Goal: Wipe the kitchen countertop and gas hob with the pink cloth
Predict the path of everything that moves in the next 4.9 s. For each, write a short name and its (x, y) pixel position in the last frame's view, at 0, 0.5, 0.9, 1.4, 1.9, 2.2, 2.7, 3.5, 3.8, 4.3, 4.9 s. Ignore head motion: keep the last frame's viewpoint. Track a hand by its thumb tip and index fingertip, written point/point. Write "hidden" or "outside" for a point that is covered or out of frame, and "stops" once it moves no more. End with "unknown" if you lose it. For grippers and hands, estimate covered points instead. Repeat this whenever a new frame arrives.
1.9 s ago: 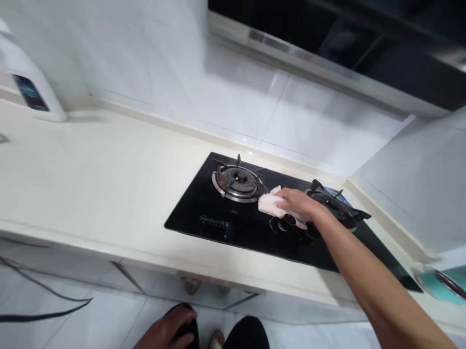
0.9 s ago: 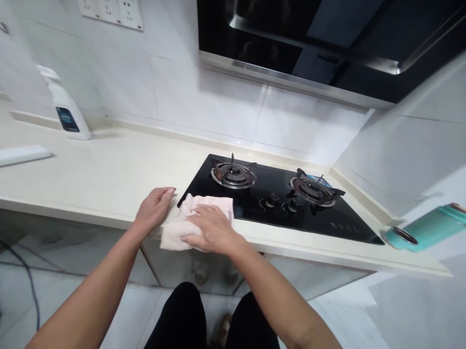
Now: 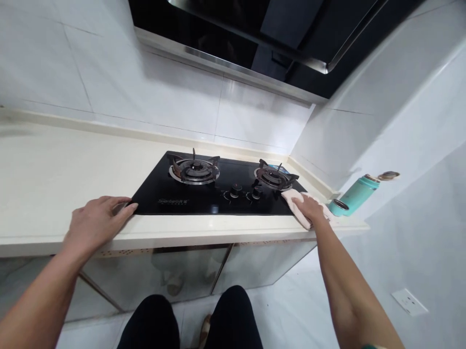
pink cloth: (300, 206) (273, 217) (323, 223) (280, 225) (184, 234) (263, 231) (328, 231) (201, 235) (211, 238) (240, 232) (66, 246)
left hand: (134, 206)/(128, 204) (137, 206)/(127, 202) (139, 208)/(131, 204) (137, 211)/(135, 207) (134, 206)/(130, 205) (131, 205)/(127, 205) (134, 206)/(132, 207) (183, 249)/(185, 220) (214, 266)/(217, 227) (247, 247)/(251, 228) (60, 266)/(64, 231)
right hand: (292, 198)/(297, 195) (267, 211)/(267, 209) (325, 217)/(325, 220) (277, 219)/(281, 221) (172, 258)/(165, 236) (254, 247)/(253, 234) (316, 238)/(319, 225) (182, 260)/(182, 226) (213, 252)/(197, 241) (262, 209)/(259, 206) (258, 213)/(261, 206)

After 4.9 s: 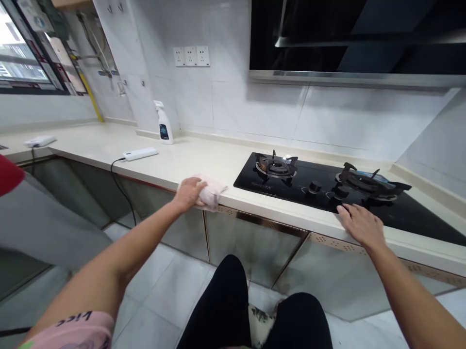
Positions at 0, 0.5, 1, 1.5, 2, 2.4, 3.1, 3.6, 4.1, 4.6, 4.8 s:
pink cloth: (206, 194) (224, 199) (321, 225) (220, 198) (247, 203) (336, 228) (277, 177) (292, 182) (246, 177) (243, 181) (277, 197)
left hand: (203, 203)/(206, 186) (227, 208)/(229, 191) (330, 240)/(331, 219) (220, 207)/(222, 187) (254, 215)/(256, 197) (350, 243)/(353, 224) (283, 172)/(281, 161) (306, 181)/(303, 178) (253, 177)/(253, 174) (252, 183)/(252, 178) (289, 204)/(292, 198)
right hand: (339, 209)/(342, 206) (335, 206)/(339, 206) (346, 205)/(341, 206) (338, 207)/(338, 205) (364, 209)/(357, 209) (364, 210)/(357, 208) (355, 211)/(354, 207) (355, 212)/(356, 209) (355, 217)/(355, 210) (354, 213)/(355, 209) (355, 212)/(354, 208)

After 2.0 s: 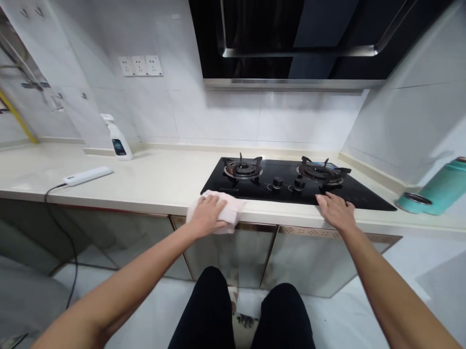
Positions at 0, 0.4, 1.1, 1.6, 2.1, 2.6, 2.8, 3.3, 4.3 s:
pink cloth: (217, 211) (300, 218) (242, 181) (259, 183) (215, 186) (211, 190) (245, 200) (298, 205) (325, 190)
left hand: (226, 223)/(225, 204) (312, 230)/(312, 212) (247, 175)/(244, 164) (270, 180)/(269, 177) (221, 184)/(222, 181) (221, 190)/(221, 185) (256, 205)/(259, 199) (298, 199)/(302, 187) (222, 199)/(223, 192)
right hand: (320, 197)/(316, 197) (320, 198)/(316, 197) (313, 200)/(314, 197) (313, 201)/(315, 197) (314, 205)/(315, 199) (313, 202)/(314, 198) (313, 200)/(314, 197) (309, 194)/(304, 189) (309, 177)/(315, 183)

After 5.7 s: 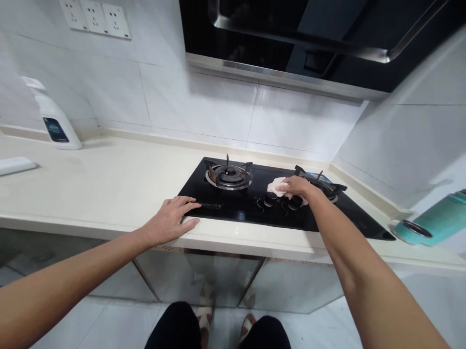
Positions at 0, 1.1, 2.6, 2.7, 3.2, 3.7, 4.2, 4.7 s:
pink cloth: (285, 189) (222, 234) (234, 237) (258, 238) (379, 255) (357, 276) (313, 270) (371, 286)
right hand: (278, 189)/(280, 188) (207, 257)/(210, 223) (226, 254)/(218, 234) (251, 256)/(245, 238) (370, 264)/(378, 251) (358, 265)/(362, 256) (307, 276)/(301, 258) (368, 276)/(371, 260)

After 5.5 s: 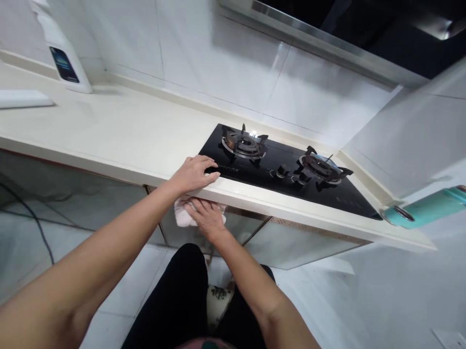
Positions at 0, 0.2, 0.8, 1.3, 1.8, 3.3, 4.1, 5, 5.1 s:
pink cloth: (195, 211) (227, 218) (207, 215) (194, 216) (293, 233) (255, 238) (344, 223) (351, 223) (342, 221)
right hand: (196, 216)/(186, 205) (232, 225)/(222, 212) (207, 224)/(196, 212) (192, 220)/(182, 214) (283, 236)/(279, 227) (266, 223)/(260, 224) (342, 220)/(366, 224) (349, 221)/(349, 211) (338, 217)/(345, 211)

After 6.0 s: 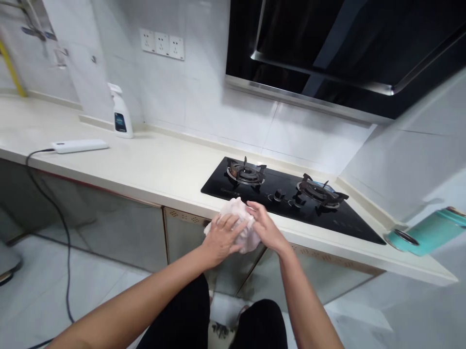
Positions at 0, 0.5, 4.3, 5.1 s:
pink cloth: (234, 225) (256, 229) (187, 247) (190, 191)
left hand: (241, 243)/(247, 222) (266, 243)/(274, 230) (176, 230)/(177, 221) (207, 190)/(201, 181)
right hand: (252, 222)/(247, 202) (281, 221)/(277, 212) unknown

